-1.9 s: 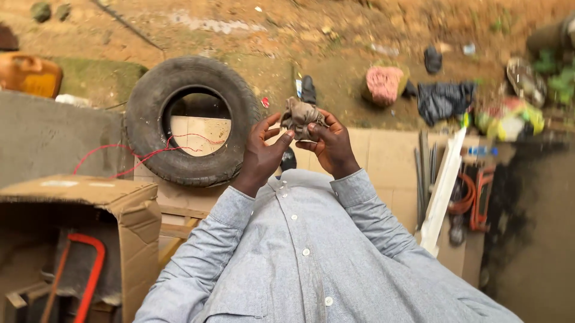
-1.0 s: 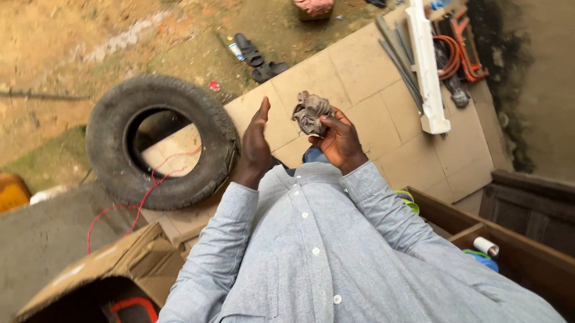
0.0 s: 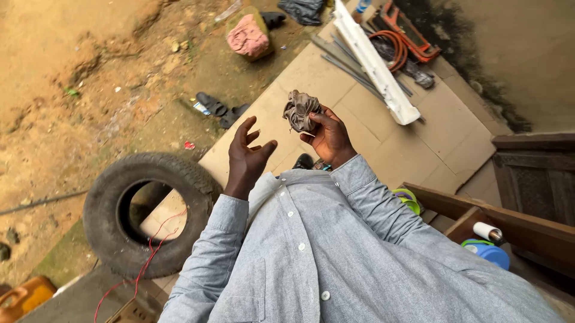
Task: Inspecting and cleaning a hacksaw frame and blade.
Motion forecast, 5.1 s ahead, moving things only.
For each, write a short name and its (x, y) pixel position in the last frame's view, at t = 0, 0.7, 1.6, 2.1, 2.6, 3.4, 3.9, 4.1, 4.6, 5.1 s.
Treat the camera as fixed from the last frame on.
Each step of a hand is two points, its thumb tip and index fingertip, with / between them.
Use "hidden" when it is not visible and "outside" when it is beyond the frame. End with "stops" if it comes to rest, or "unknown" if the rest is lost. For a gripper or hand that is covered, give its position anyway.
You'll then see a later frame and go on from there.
crumpled grey-brown rag: (302, 111) (371, 88) (429, 35) outside outside outside (432, 7) (413, 25) (403, 37) (417, 25)
worn orange hacksaw frame without blade: (404, 37) (404, 37) (404, 37) (404, 37) (404, 37) (404, 37) (404, 37) (404, 37) (404, 37) (417, 20)
left hand: (275, 143)/(254, 118) (348, 95)/(346, 76) (404, 1)/outside (450, 0)/outside outside outside outside (416, 15)/(410, 12) (418, 15)/(414, 12) (413, 26)/(408, 22)
right hand: (313, 114)/(310, 104) (379, 93)/(379, 84) (434, 39)/(434, 39) (475, 1)/outside outside outside (430, 15)/(438, 5) (413, 32)/(419, 23) (400, 43)/(409, 35) (419, 32)/(423, 17)

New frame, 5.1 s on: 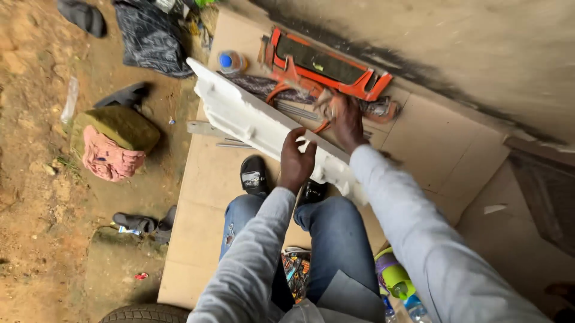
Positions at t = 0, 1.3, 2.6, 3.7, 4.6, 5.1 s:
crumpled grey-brown rag: (327, 106) outside outside outside outside outside
worn orange hacksaw frame without blade: (325, 93) outside outside outside outside outside
left hand: (315, 139)/(305, 126) outside outside outside outside outside
right hand: (336, 116)/(332, 91) outside outside outside outside outside

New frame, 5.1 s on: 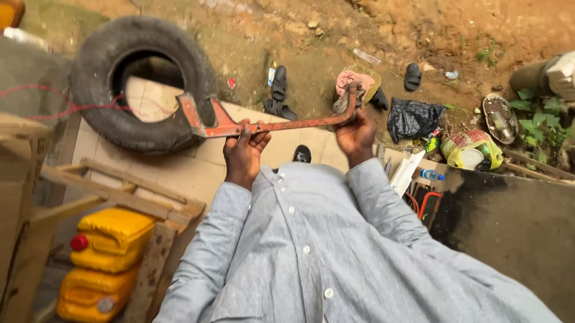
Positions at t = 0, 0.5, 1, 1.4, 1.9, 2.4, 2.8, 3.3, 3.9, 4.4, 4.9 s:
crumpled grey-brown rag: (347, 104) (298, 131) (309, 130) (285, 142) (274, 118) (268, 118) (269, 121) (277, 122) (295, 113) (286, 120) (288, 117)
worn orange hacksaw frame without blade: (274, 127) (284, 127) (288, 124) (280, 131) (249, 119) (247, 116) (250, 118) (259, 116) (272, 119) stops
left hand: (245, 128)/(248, 123) (265, 126)/(266, 119) (273, 129)/(271, 118) (272, 131)/(268, 125) (258, 125)/(255, 124) (254, 121)/(255, 119) (258, 124)/(258, 122) (266, 122)/(269, 121) (282, 132)/(279, 130) (276, 132)/(274, 126) (278, 134)/(274, 123)
right hand: (359, 111)/(356, 100) (311, 132)/(305, 130) (322, 133)/(322, 136) (295, 136)/(282, 135) (281, 129)/(280, 116) (268, 136)/(264, 124) (266, 136)/(267, 119) (282, 141)/(272, 120) (291, 124)/(292, 107) (284, 128)/(281, 120) (286, 123)/(283, 115)

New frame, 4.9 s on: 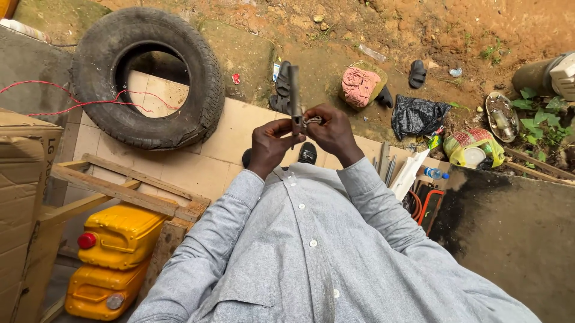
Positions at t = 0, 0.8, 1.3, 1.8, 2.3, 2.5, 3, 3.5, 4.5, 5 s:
crumpled grey-brown rag: (312, 119) (308, 125) (318, 115) (342, 118) (332, 125) (332, 126) (337, 117) (306, 106) (294, 113) (312, 109)
worn orange hacksaw frame without blade: (297, 120) (289, 114) (296, 112) (296, 117) (282, 113) (275, 118) (259, 118) (236, 113) (240, 110) (236, 116)
left hand: (302, 137)/(298, 125) (295, 127)/(289, 118) (301, 129)/(295, 120) (291, 124)/(275, 116) (289, 111)/(295, 113) (292, 114)/(296, 111) (280, 117)/(279, 113) (284, 107)/(280, 100) (278, 104)/(286, 99) (265, 105)/(273, 92)
right hand: (310, 125)/(307, 117) (299, 133)/(300, 120) (298, 124)/(314, 104) (322, 111)/(335, 104) (335, 113)/(342, 104) (334, 114)/(338, 105) (323, 114)/(337, 106) (304, 124)/(305, 98) (293, 127)/(292, 108) (303, 120)/(303, 108)

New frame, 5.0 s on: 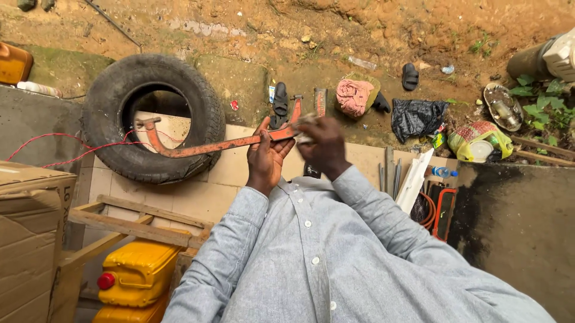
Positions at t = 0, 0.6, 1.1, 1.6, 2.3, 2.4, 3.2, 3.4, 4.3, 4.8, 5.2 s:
crumpled grey-brown rag: (305, 129) (312, 130) (318, 126) (321, 120) (303, 128) (295, 138) (230, 156) (209, 170) (64, 226) outside outside
worn orange hacksaw frame without blade: (235, 144) (237, 140) (241, 141) (241, 162) (239, 198) (230, 201) (157, 243) (135, 265) outside outside outside
left hand: (261, 129)/(268, 116) (265, 130)/(273, 120) (269, 135)/(279, 128) (264, 152)/(272, 145) (255, 181)/(262, 173) (246, 185)/(255, 176) (176, 221)/(186, 208) (159, 236)/(167, 222) (28, 282)/(30, 262) outside outside
right hand: (298, 140)/(296, 129) (308, 135)/(307, 129) (319, 133)/(317, 124) (320, 127)/(321, 113) (301, 132)/(302, 121) (292, 141)/(294, 130) (233, 141)/(227, 145) (211, 156)/(199, 161) (53, 214)/(31, 229) outside outside

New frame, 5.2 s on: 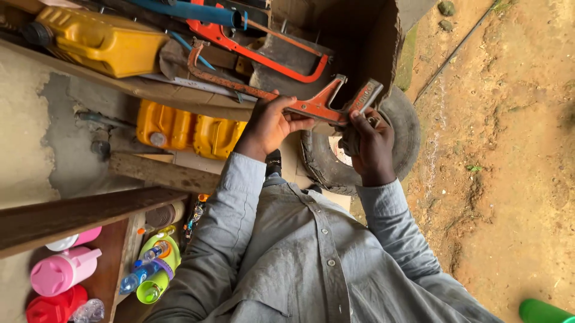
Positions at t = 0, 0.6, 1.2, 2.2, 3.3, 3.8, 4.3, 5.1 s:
crumpled grey-brown rag: (354, 136) (325, 84) (313, 78) (384, 197) outside outside outside outside
worn orange hacksaw frame without blade: (274, 98) (255, 58) (247, 34) (274, 47) hidden hidden hidden hidden
left hand: (290, 97)/(290, 92) (279, 76)/(274, 69) (295, 71)/(281, 56) (382, 198)/(392, 184) outside outside outside outside
right hand: (357, 112)/(350, 108) (320, 76)/(319, 84) (311, 83)/(317, 80) (378, 206)/(394, 196) outside outside outside outside

